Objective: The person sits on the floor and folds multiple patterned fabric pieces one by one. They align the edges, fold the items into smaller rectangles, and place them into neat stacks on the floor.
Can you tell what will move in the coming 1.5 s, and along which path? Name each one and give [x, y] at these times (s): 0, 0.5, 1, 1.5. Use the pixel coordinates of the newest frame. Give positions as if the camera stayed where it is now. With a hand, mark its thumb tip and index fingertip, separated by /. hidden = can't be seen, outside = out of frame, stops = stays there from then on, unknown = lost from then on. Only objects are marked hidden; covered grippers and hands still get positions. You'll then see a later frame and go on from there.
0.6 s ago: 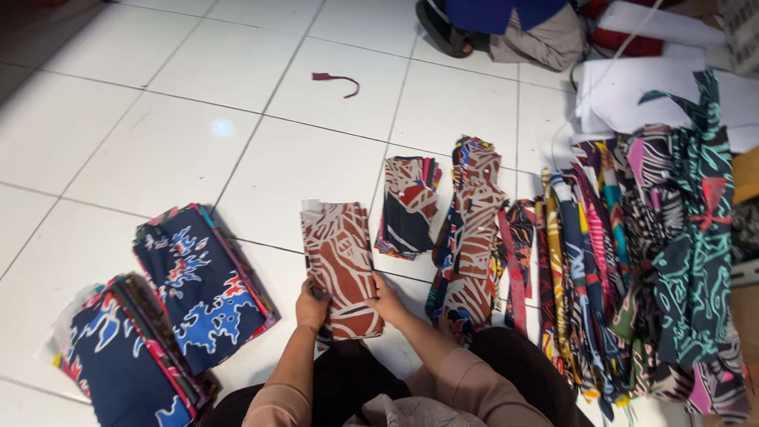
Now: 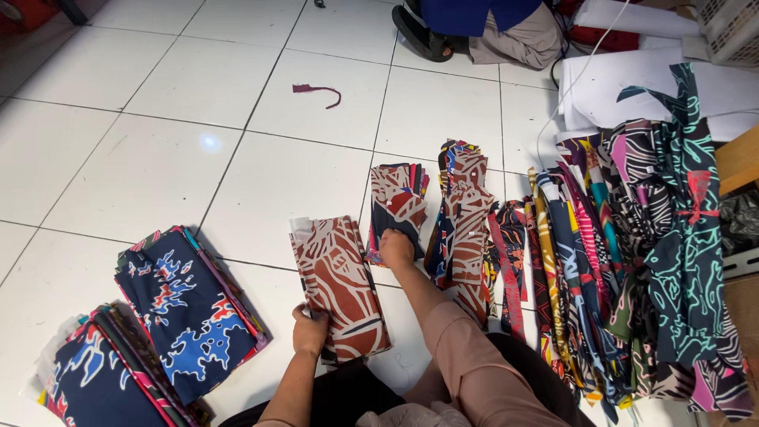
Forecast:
small navy and brown patterned fabric piece: [397, 209] [394, 205] [343, 276] [341, 281]
left hand: [325, 313]/[300, 304] [314, 295]/[297, 291] [327, 292]/[324, 279] [322, 294]/[300, 276]
right hand: [382, 237]/[384, 235] [381, 235]/[382, 229] [362, 303]/[362, 298] [467, 255]/[480, 251]

